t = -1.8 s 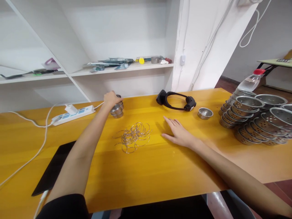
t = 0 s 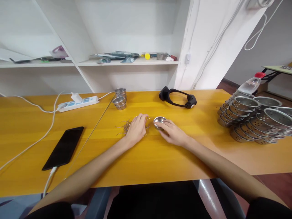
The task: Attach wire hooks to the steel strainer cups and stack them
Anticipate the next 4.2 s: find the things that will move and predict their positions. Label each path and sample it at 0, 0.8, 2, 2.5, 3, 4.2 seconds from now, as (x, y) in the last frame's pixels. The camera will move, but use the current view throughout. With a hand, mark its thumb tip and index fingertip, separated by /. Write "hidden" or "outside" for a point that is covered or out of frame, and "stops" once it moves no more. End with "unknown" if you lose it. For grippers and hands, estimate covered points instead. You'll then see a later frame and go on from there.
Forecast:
small steel strainer cup: (159, 122) (160, 124) (156, 129) stops
thin wire hook: (147, 122) (164, 117) (160, 127) (160, 127) (160, 128) (158, 129)
left hand: (143, 122)/(148, 118) (163, 131)/(157, 112) (162, 136)/(160, 121) (161, 135)/(160, 120) (161, 135)/(160, 119) (161, 136)/(162, 122)
right hand: (160, 131)/(152, 124) (167, 116)/(165, 118) (163, 123)/(163, 130) (163, 124)/(164, 132) (162, 124)/(164, 132) (158, 130)/(165, 136)

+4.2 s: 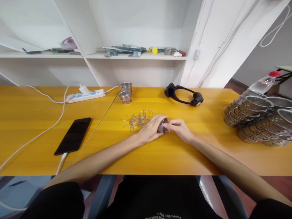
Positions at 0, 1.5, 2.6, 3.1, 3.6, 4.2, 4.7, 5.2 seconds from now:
small steel strainer cup: (163, 126) (157, 117) (124, 92) stops
thin wire hook: (163, 125) (159, 118) hidden hidden hidden hidden hidden hidden
left hand: (166, 132)/(168, 117) (160, 123)/(160, 110) (128, 95)/(125, 88) (130, 94)/(130, 89) (132, 98)/(131, 90) (157, 121)/(157, 115) (156, 121)/(154, 121) (153, 122)/(151, 120)
right hand: (164, 125)/(170, 132) (166, 128)/(160, 122) (164, 130)/(158, 126) (164, 130)/(158, 127) (164, 131)/(158, 128) (178, 114)/(174, 111) (234, 94)/(236, 86) (245, 101)/(245, 94)

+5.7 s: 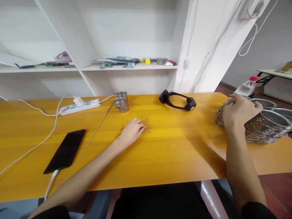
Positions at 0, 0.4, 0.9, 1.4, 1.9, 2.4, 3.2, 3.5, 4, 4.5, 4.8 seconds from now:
small steel strainer cup: hidden hidden (219, 98) (155, 135) (156, 141) (160, 139) stops
small steel strainer cup: hidden hidden (226, 93) (156, 129) (156, 135) (164, 125) stops
thin wire hook: hidden hidden hidden hidden hidden hidden hidden hidden (144, 120) (136, 115) (138, 115)
left hand: (144, 127)/(144, 129) (144, 127)/(144, 129) (143, 127)/(144, 128) (163, 141)/(155, 120) (162, 144)/(156, 122) (168, 148)/(157, 120) (147, 127)/(146, 129) (146, 126)/(148, 128) (141, 121)/(143, 122) (138, 113)/(136, 117) (141, 113)/(137, 117)
right hand: (233, 104)/(229, 97) (233, 100)/(228, 95) (224, 96)/(220, 92) (159, 135)/(154, 139) (152, 144)/(154, 127) (162, 130)/(163, 117) (161, 129)/(161, 121) stops

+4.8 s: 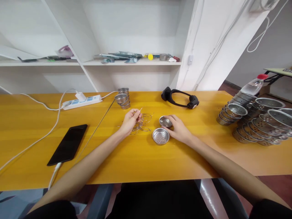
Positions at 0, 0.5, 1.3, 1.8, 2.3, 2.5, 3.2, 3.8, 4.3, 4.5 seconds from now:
small steel strainer cup: (161, 136) (161, 136) (161, 136) (161, 136) (161, 136) (161, 136) (161, 136) (159, 131) (157, 132) (156, 130)
thin wire hook: (140, 112) (148, 116) (158, 124) (158, 125) (160, 128) (159, 126) (160, 124) (162, 125) stops
left hand: (143, 110)/(139, 113) (147, 116)/(148, 117) (154, 125)/(157, 126) (154, 125)/(156, 125) (156, 130)/(159, 130) (155, 126)/(156, 127) (155, 128)/(157, 124) (162, 140)/(161, 121) (161, 141)/(158, 119) (161, 137)/(160, 121)
right hand: (162, 127)/(162, 118) (165, 130)/(163, 116) (163, 124)/(158, 125) (161, 126)/(161, 131) (161, 130)/(159, 131) (162, 128)/(161, 130) (163, 124)/(162, 129) (163, 125)/(164, 131) (168, 120)/(166, 132) (166, 123)/(164, 134)

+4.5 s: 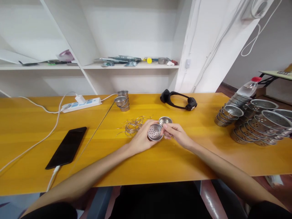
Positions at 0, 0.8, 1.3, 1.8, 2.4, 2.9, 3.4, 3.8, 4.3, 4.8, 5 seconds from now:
small steel strainer cup: (155, 132) (156, 134) (156, 134) (156, 136) (155, 134) (154, 133) (155, 133) (154, 130) (156, 137) (158, 138) (158, 139)
thin wire hook: (161, 128) (160, 129) (159, 130) (156, 131) (155, 131) (154, 130) (155, 130) (153, 130) hidden hidden hidden
left hand: (160, 139)/(159, 123) (161, 141)/(161, 125) (162, 141)/(161, 125) (162, 142)/(159, 128) (161, 140)/(160, 128) (160, 140)/(157, 127) (160, 139)/(157, 126) (161, 138)/(156, 122) (162, 145)/(160, 128) (164, 147)/(162, 129) (165, 146)/(164, 130)
right hand: (164, 125)/(163, 136) (163, 124)/(167, 136) (161, 127)/(166, 138) (157, 130)/(165, 137) (156, 128)/(162, 137) (156, 128)/(162, 137) (157, 127)/(163, 136) (158, 131)/(158, 138) (156, 139)/(161, 136) (158, 135)/(160, 127) (160, 134)/(158, 127)

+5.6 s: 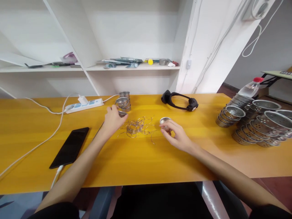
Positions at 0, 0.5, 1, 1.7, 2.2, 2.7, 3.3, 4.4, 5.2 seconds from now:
small steel strainer cup: (166, 122) (166, 122) (166, 123) (166, 123) (164, 125) (160, 129) (160, 129) (160, 130) (159, 132)
thin wire hook: (153, 137) (153, 137) (153, 137) (149, 137) (148, 134) (157, 128) (160, 133) (166, 124) (161, 127)
left hand: (127, 114)/(119, 108) (122, 116)/(113, 109) (154, 136)/(149, 139) (138, 138)/(144, 136) (143, 138)/(144, 140) (154, 130)/(156, 130) (158, 134)/(159, 134) (164, 140)/(160, 120) (163, 139)/(162, 123)
right hand: (163, 130)/(160, 129) (163, 131)/(159, 132) (166, 128)/(162, 128) (167, 129)/(163, 130) (164, 131)/(160, 132) (162, 130)/(160, 130) (161, 134)/(160, 136) (166, 122)/(169, 131) (164, 130)/(162, 124)

